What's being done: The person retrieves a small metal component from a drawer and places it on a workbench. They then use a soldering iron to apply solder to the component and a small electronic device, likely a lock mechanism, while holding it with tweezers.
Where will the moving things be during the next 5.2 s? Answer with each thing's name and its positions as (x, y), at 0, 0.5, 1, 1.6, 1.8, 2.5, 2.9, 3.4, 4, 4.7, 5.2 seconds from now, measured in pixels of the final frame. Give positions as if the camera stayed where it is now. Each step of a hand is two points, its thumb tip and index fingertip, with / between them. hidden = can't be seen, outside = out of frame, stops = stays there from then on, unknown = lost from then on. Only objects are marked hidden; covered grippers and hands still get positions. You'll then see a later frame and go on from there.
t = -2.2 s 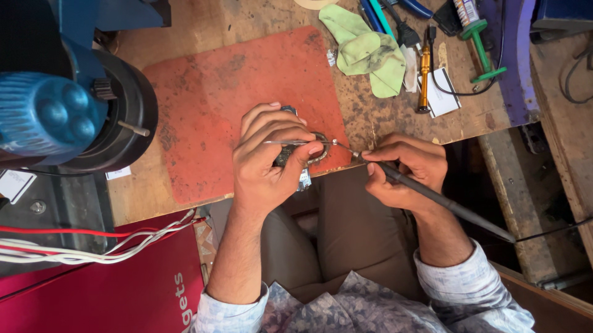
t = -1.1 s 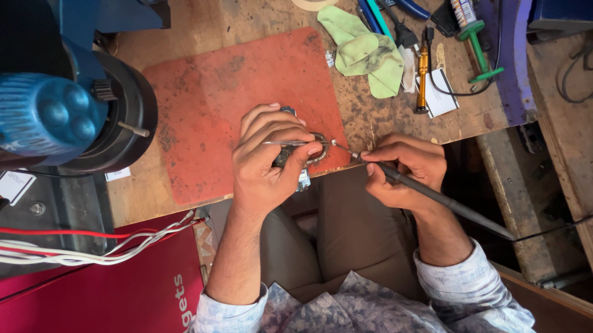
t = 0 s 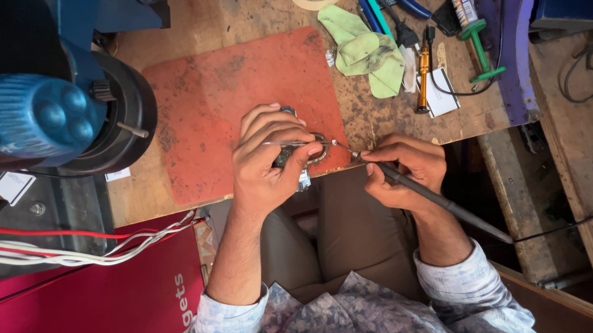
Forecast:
black soldering iron: (424, 192) (425, 192) (424, 192) (424, 193) (424, 193) (422, 192) (424, 189) (425, 185) (424, 183) (425, 180) (424, 185)
metal tweezers: (296, 143) (295, 143) (295, 143) (294, 145) (290, 145) (291, 144) (285, 143) (291, 141) (287, 143) (282, 143) (281, 141)
left hand: (322, 146)/(306, 139) (322, 146)/(306, 139) (321, 146)/(306, 140) (321, 147)/(306, 141) (319, 147)/(302, 139) (319, 145)/(303, 138) (314, 141)/(300, 135) (316, 143)/(303, 135) (314, 140)/(300, 134) (310, 138)/(296, 133) (310, 136)/(294, 131)
right hand: (369, 162)/(370, 154) (369, 160)/(370, 152) (369, 161)/(369, 154) (369, 162)/(369, 154) (369, 164)/(369, 155) (367, 164)/(367, 155) (367, 161)/(367, 151) (365, 159)/(364, 148) (364, 158)/(362, 148) (367, 150)/(368, 139) (367, 161)/(366, 150)

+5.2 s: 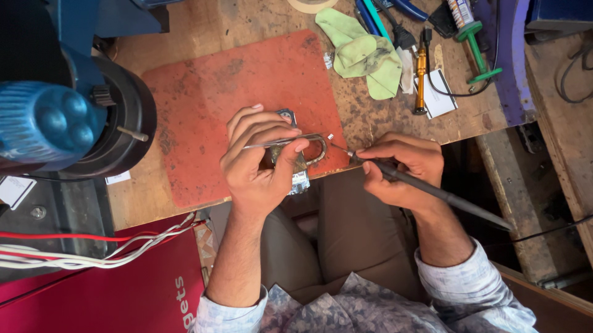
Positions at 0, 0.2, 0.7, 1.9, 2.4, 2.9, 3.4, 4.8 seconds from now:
metal tweezers: (279, 142) (280, 142) (287, 142) (295, 142) stops
left hand: (308, 138)/(292, 133) (309, 139)/(294, 132) (311, 142)/(299, 134) (315, 142)/(304, 134) stops

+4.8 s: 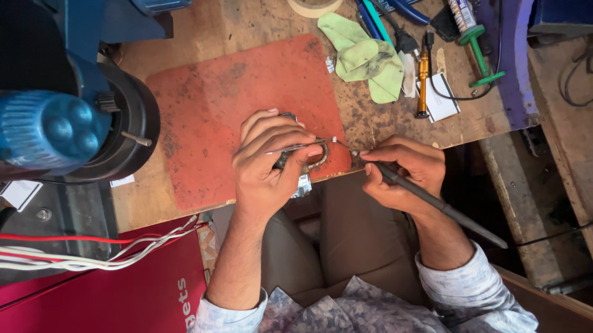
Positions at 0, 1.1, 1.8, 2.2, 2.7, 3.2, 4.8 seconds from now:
metal tweezers: (296, 147) (293, 146) (295, 147) (296, 147) (296, 147) (296, 147) (242, 127)

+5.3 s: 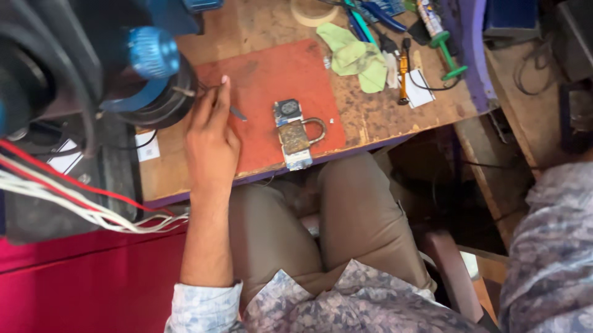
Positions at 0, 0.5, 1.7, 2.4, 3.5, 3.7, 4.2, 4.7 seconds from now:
metal tweezers: (226, 105) (213, 104) stops
left hand: (220, 119)/(224, 79) (209, 131)/(207, 97) (280, 170)/(269, 170) (280, 168)/(274, 168) (281, 168)/(274, 164) (281, 169)/(273, 164) (284, 168)/(268, 162) (284, 169)/(268, 163)

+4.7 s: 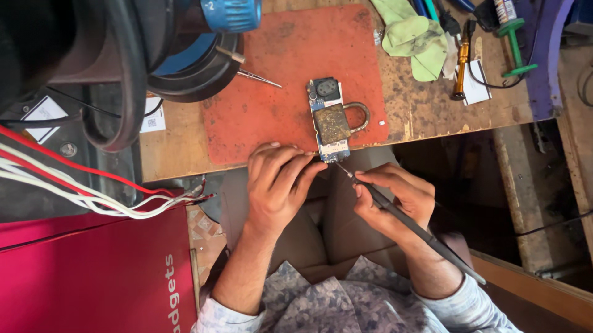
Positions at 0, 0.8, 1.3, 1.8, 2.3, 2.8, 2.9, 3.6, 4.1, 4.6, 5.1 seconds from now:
black soldering iron: (410, 223) (411, 222) (410, 223) (407, 223) (409, 224) (409, 224) (405, 223) (583, 191) (578, 187) (574, 189) (570, 191)
right hand: (357, 186)/(362, 172) (357, 186)/(361, 172) (356, 187)/(359, 172) (355, 188)/(359, 174) (356, 187)/(360, 173) (355, 185)/(360, 171) (355, 187)/(359, 173) (572, 156)/(573, 150) (567, 140)/(565, 139) (562, 148)/(559, 144) (564, 149)/(562, 149)

